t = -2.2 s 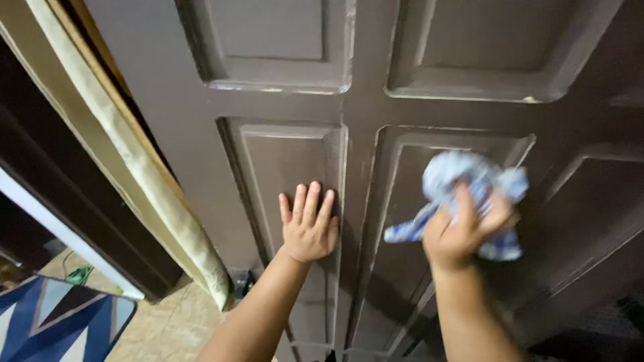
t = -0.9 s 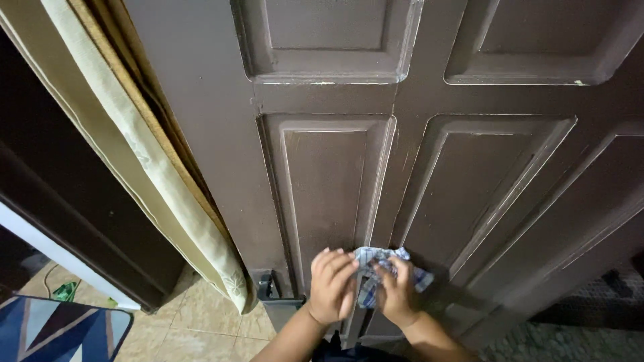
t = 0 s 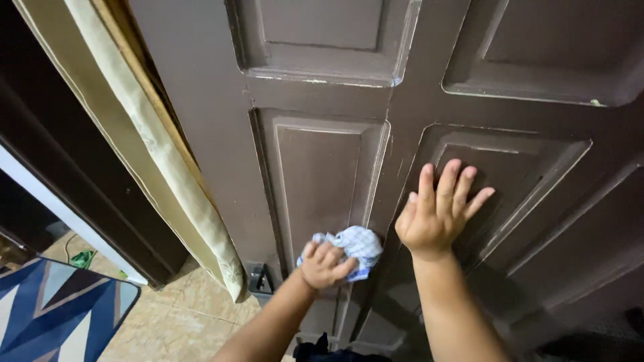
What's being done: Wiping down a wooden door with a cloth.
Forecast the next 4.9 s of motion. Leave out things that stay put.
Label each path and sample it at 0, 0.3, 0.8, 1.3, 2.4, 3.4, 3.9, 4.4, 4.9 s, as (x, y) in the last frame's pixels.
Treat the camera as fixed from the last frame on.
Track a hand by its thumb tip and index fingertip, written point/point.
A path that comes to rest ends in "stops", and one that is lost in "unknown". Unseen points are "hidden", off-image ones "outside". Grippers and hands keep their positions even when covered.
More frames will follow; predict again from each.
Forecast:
blue and white striped cloth: (349, 250) (373, 133) (379, 143) (375, 266) (394, 203) (357, 257) (243, 184) (223, 136) (264, 232)
left hand: (353, 262)/(355, 259) (389, 169)/(381, 147) (391, 180)/(393, 167) (379, 292)/(385, 283) (402, 226)/(404, 225) (362, 268)/(367, 268) (259, 191)/(249, 189) (248, 160)/(235, 151) (261, 249)/(262, 245)
right hand: (413, 192)/(428, 162) (421, 198)/(427, 169) (410, 238)/(420, 217) (519, 238)/(541, 216) (519, 236)/(549, 209) (493, 228)/(535, 213) (327, 198)/(334, 172) (332, 201)/(340, 173) (331, 202)/(342, 177)

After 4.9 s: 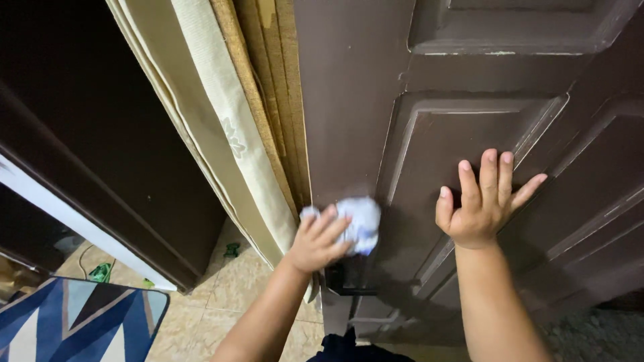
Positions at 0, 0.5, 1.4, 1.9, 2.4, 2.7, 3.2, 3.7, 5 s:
blue and white striped cloth: (349, 225) (361, 250) (396, 195) (429, 221) (528, 152) (431, 252) (597, 165) (538, 239) (446, 248)
left hand: (347, 244)/(352, 239) (358, 268)/(366, 262) (410, 214)/(407, 203) (447, 241)/(443, 235) (542, 182)/(548, 172) (437, 269)/(441, 265) (603, 192)/(610, 178) (525, 276)/(555, 245) (411, 216)/(403, 191)
right hand: (446, 188)/(463, 160) (467, 190)/(485, 166) outside (627, 190)/outside (624, 193)/outside (622, 197)/outside outside (551, 276)/(546, 242) (427, 262)/(439, 251)

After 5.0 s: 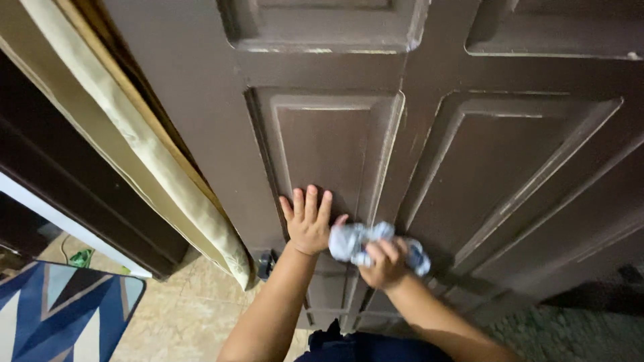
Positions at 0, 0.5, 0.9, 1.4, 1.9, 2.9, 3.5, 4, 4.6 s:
blue and white striped cloth: (372, 246) (422, 146) (374, 171) (331, 225) (375, 146) (323, 224) (403, 139) (475, 128) (459, 234)
left hand: (339, 214)/(328, 189) (344, 218)/(329, 192) (281, 203)/(283, 182) (283, 208)/(274, 178) (286, 206)/(274, 181) (279, 211)/(269, 190) (280, 201)/(281, 178) (301, 199)/(292, 181) (429, 202)/(431, 172)
right hand: (355, 260)/(364, 249) (421, 164)/(424, 154) (377, 184)/(371, 183) (304, 235)/(307, 222) (361, 156)/(363, 165) (318, 233)/(321, 228) (401, 158)/(395, 156) (474, 140)/(472, 134) (457, 237)/(474, 234)

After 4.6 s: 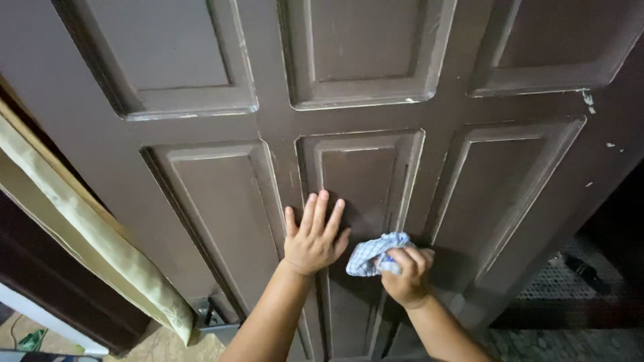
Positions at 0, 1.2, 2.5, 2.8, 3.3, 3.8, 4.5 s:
blue and white striped cloth: (380, 254) (409, 271) (396, 195) (386, 280) (423, 154) (387, 264) (471, 259)
left hand: (347, 226)/(340, 198) (389, 253)/(380, 225) (378, 272)/(350, 251) (378, 313)/(374, 276) (434, 183)/(446, 149) (399, 272)/(410, 256) (482, 274)/(500, 265)
right hand: (380, 257)/(391, 253) (417, 277)/(425, 270) (394, 205)/(402, 191) (372, 300)/(374, 290) (426, 174)/(432, 164) (430, 275)/(430, 262) outside

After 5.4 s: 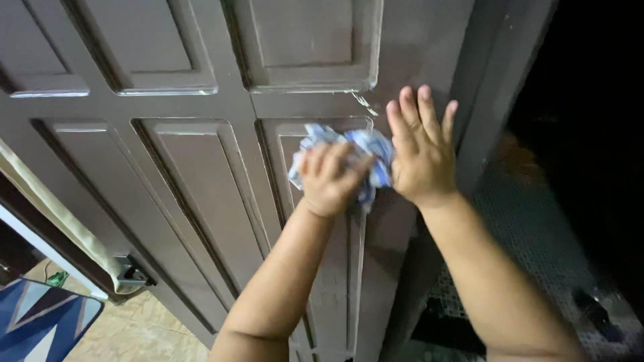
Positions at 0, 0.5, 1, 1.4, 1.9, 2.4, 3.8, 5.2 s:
blue and white striped cloth: (344, 161) (351, 207) (278, 59) (319, 85) (306, 108) (274, 156) (331, 245) (308, 182)
left hand: (368, 165)/(373, 156) (364, 207)/(370, 198) (284, 58)/(284, 52) (321, 97)/(322, 87) (309, 142)/(314, 125) (269, 174)/(274, 165) (329, 262)/(334, 254) (276, 203)/(242, 177)
right hand: (389, 142)/(388, 106) (384, 220)/(391, 196) (380, 224)/(387, 201) (364, 179)/(367, 159) (323, 110)/(349, 62) (321, 110)/(336, 71) (362, 179)/(378, 150) (331, 196)/(331, 175)

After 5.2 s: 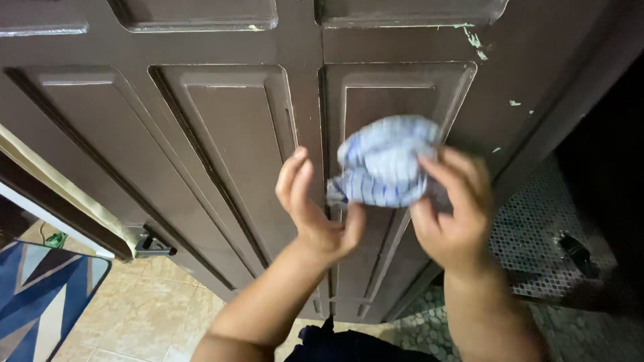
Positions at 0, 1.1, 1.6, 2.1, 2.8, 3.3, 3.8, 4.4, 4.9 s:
blue and white striped cloth: (387, 163) (383, 190) (394, 268) (376, 245) (432, 212) (449, 164) (493, 97) (482, 138) (472, 167)
left hand: (349, 193)/(314, 163) (361, 222)/(360, 202) (373, 251)/(365, 244) (367, 234)/(363, 228) (420, 208)/(400, 182) (401, 154)/(392, 115) (402, 151)/(401, 119) (393, 158)/(394, 124) (386, 172)/(381, 129)
right hand: (417, 180)/(427, 156) (379, 210)/(370, 192) (418, 236)/(425, 211) (392, 248)/(417, 207) (484, 236)/(502, 209) (428, 171)/(436, 141) (442, 117)/(499, 79) (429, 135)/(420, 117) (429, 185)/(405, 169)

